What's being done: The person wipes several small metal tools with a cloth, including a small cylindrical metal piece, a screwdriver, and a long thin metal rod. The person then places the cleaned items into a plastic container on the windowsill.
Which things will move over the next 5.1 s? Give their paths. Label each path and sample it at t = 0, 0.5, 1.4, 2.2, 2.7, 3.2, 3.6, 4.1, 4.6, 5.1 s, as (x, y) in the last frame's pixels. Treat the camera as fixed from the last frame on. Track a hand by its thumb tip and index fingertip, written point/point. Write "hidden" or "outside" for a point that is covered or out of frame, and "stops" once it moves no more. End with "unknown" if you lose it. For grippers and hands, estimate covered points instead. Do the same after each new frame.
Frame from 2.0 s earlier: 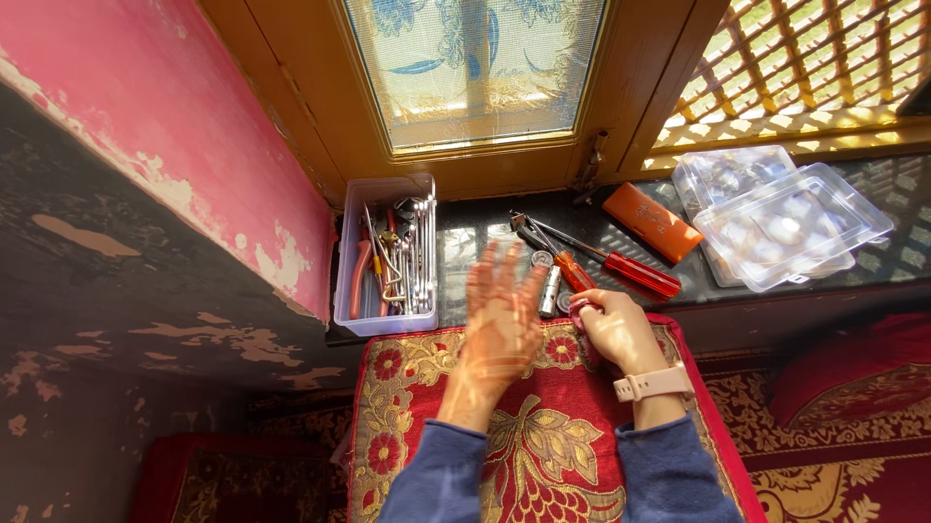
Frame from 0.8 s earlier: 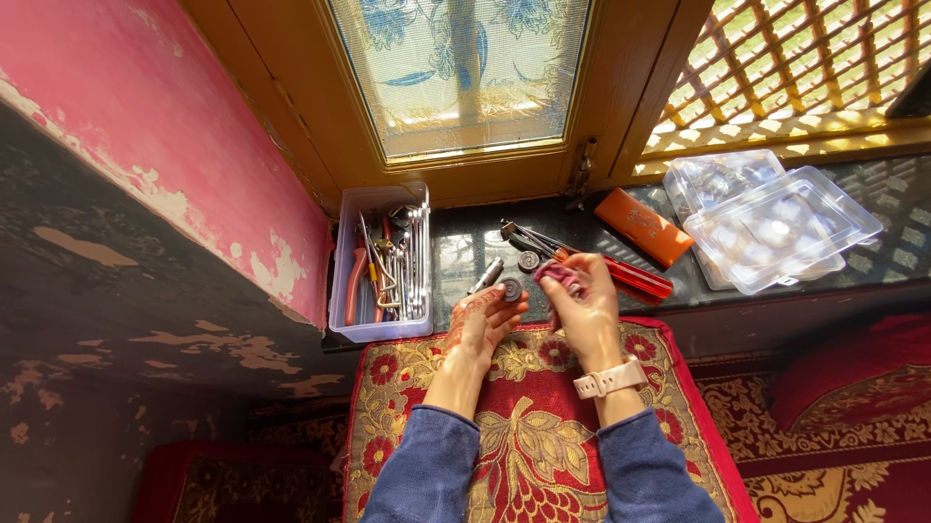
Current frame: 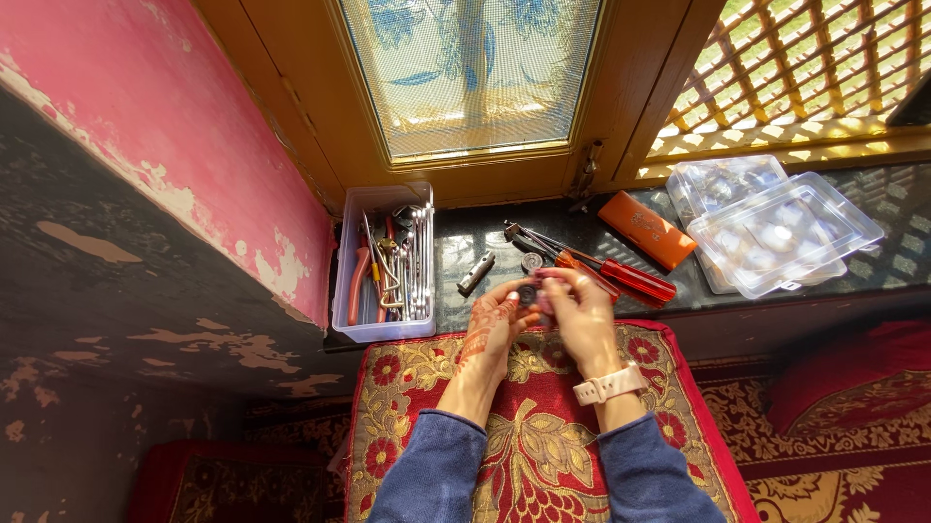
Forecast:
maroon cloth: (547, 298) (533, 294) (567, 312) (532, 305) (532, 302) (538, 294) (522, 309) (519, 308) (532, 310) (547, 283)
round metal disc: (527, 295) (522, 297) (506, 287) (396, 271) stops
round metal disc: (532, 261) (532, 261) (532, 261) hidden hidden (523, 302) (515, 306) (513, 304) (510, 294) (509, 284)
left hand: (517, 291)/(532, 285) (521, 292)/(527, 284) (498, 278)/(502, 279) (474, 282)/(469, 264) (509, 310)/(505, 294) (514, 302)/(516, 300) (517, 301)/(523, 301) (515, 297)/(521, 300) (503, 288)/(500, 280) (507, 285)/(519, 289)
right hand: (543, 285)/(539, 270) (532, 304)/(523, 272) (577, 270)/(569, 266) (534, 297)/(529, 268) (526, 304)/(532, 287) (544, 276)/(544, 277) (527, 295)/(515, 286) (525, 296)/(523, 287) (521, 294)/(515, 279) (535, 286)/(531, 268)

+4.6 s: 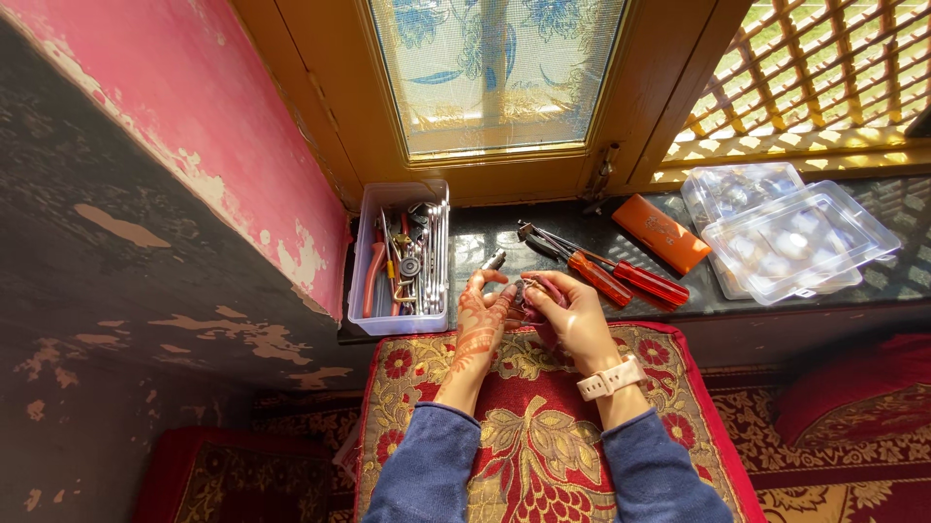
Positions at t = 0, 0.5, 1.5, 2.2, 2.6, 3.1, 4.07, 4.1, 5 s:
maroon cloth: (541, 308) (557, 282) (564, 299) (557, 283) (553, 286) (555, 287) (580, 286) (581, 284) hidden
round metal disc: (521, 291) (519, 280) (551, 302) hidden hidden hidden hidden hidden hidden
left hand: (513, 286)/(510, 278) (517, 282)/(528, 288) (537, 294)/(548, 313) (416, 258)/(415, 247) (419, 276)/(405, 259) (418, 282)/(394, 260) (534, 266)/(523, 247) (531, 267)/(520, 248) (522, 263)/(533, 241)
right hand: (531, 292)/(525, 277) (545, 284)/(541, 266) (570, 265)/(556, 273) (569, 273)/(558, 273) (564, 274)/(554, 276) (566, 276)/(557, 278) (591, 269)/(580, 271) (592, 270)/(581, 271) (590, 219)/(579, 206)

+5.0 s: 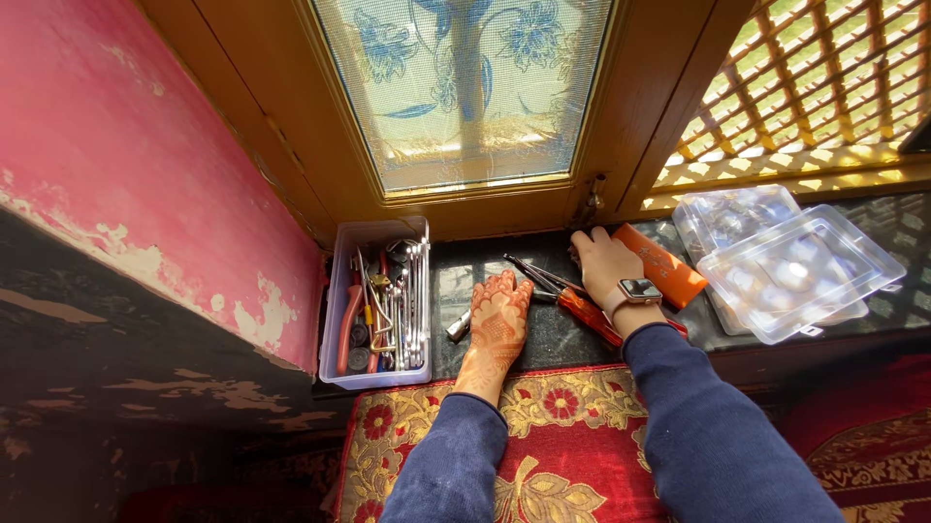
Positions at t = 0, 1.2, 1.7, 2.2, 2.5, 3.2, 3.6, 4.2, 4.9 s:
maroon cloth: hidden (540, 331) (525, 343) (527, 347) (536, 366) (526, 371) (532, 370) (522, 371) (531, 401)
flat dark metal blade: (543, 296) (523, 343) (519, 347) (515, 352) (515, 328) (495, 316) (495, 321) (504, 325) (515, 350)
left hand: (516, 305)/(526, 280) (518, 365)/(515, 359) (522, 374)/(512, 358) (522, 361)/(511, 339) (513, 342)/(518, 343) (490, 338)/(506, 340) (488, 331)/(511, 352) (503, 337)/(503, 350) (506, 344)/(505, 335)
right hand: (586, 256)/(574, 242) (542, 315)/(536, 334) (527, 330)/(521, 318) (521, 330)/(510, 314) (539, 317)/(521, 309) (528, 331)/(515, 323) (542, 322)/(524, 320) (523, 328)/(511, 337) (521, 330)/(517, 340)

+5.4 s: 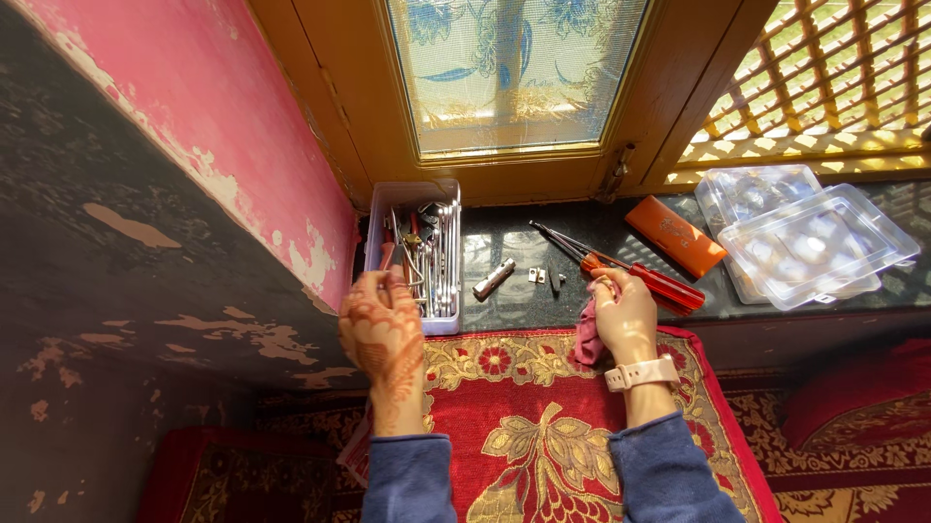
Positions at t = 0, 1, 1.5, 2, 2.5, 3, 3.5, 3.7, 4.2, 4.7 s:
maroon cloth: (588, 331) (535, 336) (512, 313) (532, 313) (559, 307) (558, 310) (560, 307) (550, 306) (575, 292) (543, 302)
short dark metal bit: (554, 280) (518, 299) (490, 301) (500, 293) (534, 289) (533, 291) (542, 284) (524, 280) (550, 306) (517, 290)
left hand: (398, 267)/(393, 283) (501, 277)/(495, 275) (476, 282)/(489, 278) (497, 282)/(516, 277) (512, 289)/(531, 281) (535, 287)/(540, 294) (541, 291)/(541, 303) (526, 283)/(521, 283) (532, 288)/(533, 299) (514, 281)/(520, 292)
right hand: (593, 284)/(587, 274) (532, 302)/(519, 290) (508, 307)/(503, 298) (517, 296)/(520, 287) (566, 266)/(564, 253) (568, 267)/(550, 266) (566, 271)/(555, 268) (543, 286)/(542, 278) (586, 263)/(569, 256) (532, 296)/(536, 294)

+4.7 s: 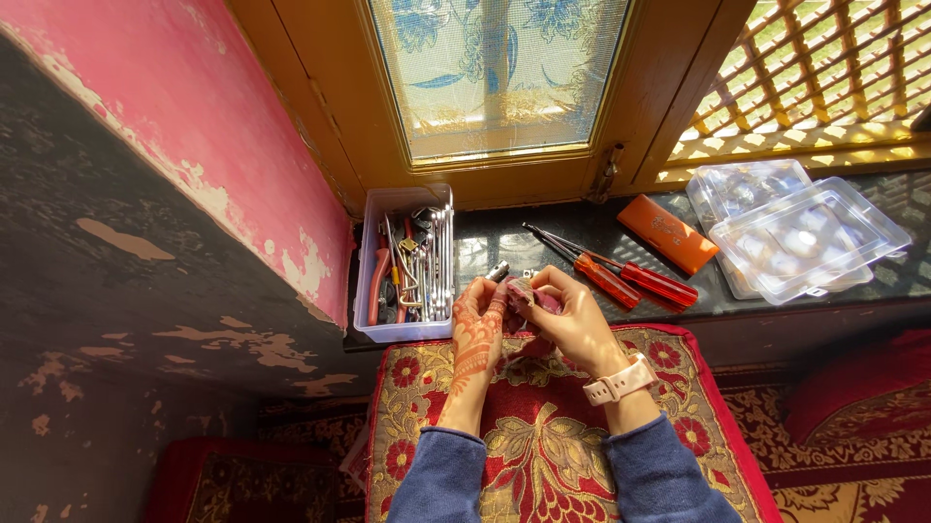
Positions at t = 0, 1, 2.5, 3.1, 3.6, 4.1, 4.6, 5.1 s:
maroon cloth: (532, 305) (511, 323) (537, 301) (527, 322) (553, 319) (527, 313) (525, 314) (531, 307)
short dark metal bit: (508, 293) (501, 298) (489, 270) (510, 294) (381, 301) (399, 287) stops
small silver metal clip: (529, 273) (529, 273) (529, 273) (529, 273) (529, 273) (527, 277) (507, 293) (513, 292)
left hand: (503, 285)/(510, 295) (495, 282)/(501, 294) (491, 283)/(485, 272) (514, 289)/(506, 272) (393, 288)/(395, 282) (485, 290)/(488, 286) (502, 294)/(501, 284) (518, 305)/(517, 291)
right hand: (521, 299)/(525, 297) (515, 301)/(511, 308) (557, 270)/(531, 268) (525, 285)/(516, 283) (558, 278)/(549, 274) (534, 311)/(524, 278) (523, 298)/(511, 283) (523, 293)/(510, 282)

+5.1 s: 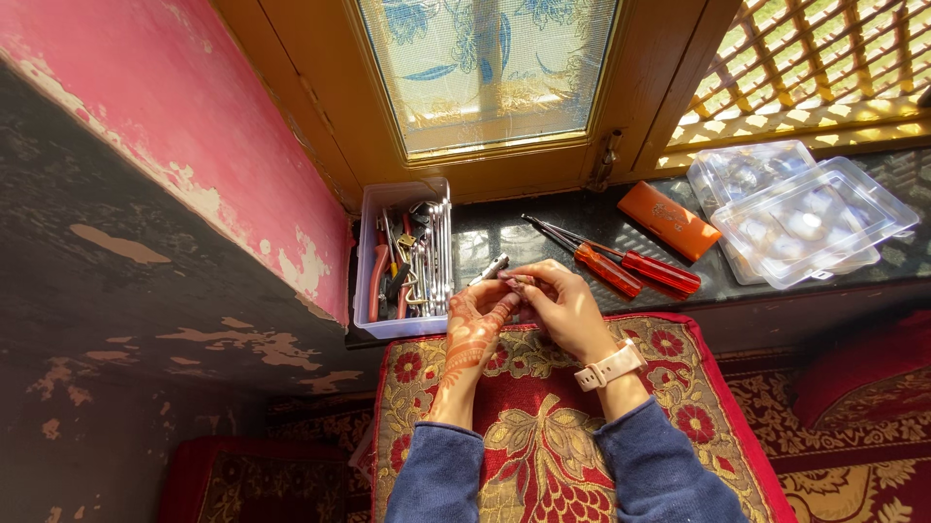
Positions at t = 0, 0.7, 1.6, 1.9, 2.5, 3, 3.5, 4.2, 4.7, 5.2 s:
maroon cloth: (529, 298) (532, 298) (555, 302) (574, 291) (518, 306) (522, 298) (557, 314) (541, 333) (536, 329) (544, 282)
cylindrical metal socket: (490, 269) (490, 269) (490, 269) (490, 269) (490, 269) (490, 269) (490, 269) (496, 268) (499, 280) (528, 297)
small silver metal clip: (511, 283) (506, 281) (511, 311) (516, 303) hidden hidden hidden hidden hidden hidden
left hand: (517, 296)/(516, 282) (503, 287)/(507, 278) (500, 303)/(501, 297) (510, 308)/(504, 293) (507, 302)/(513, 293) (511, 293)/(517, 292) (442, 263)/(441, 270) (492, 318)/(479, 265) (499, 302)/(488, 287) (536, 299)/(525, 280)
right hand: (520, 284)/(508, 273) (517, 282)/(518, 270) (556, 264)/(553, 253) (583, 256)/(583, 246) (507, 286)/(505, 279) (528, 271)/(517, 271) (568, 263)/(555, 266) (542, 313)/(550, 280) (536, 308)/(537, 299) (528, 279)/(534, 280)

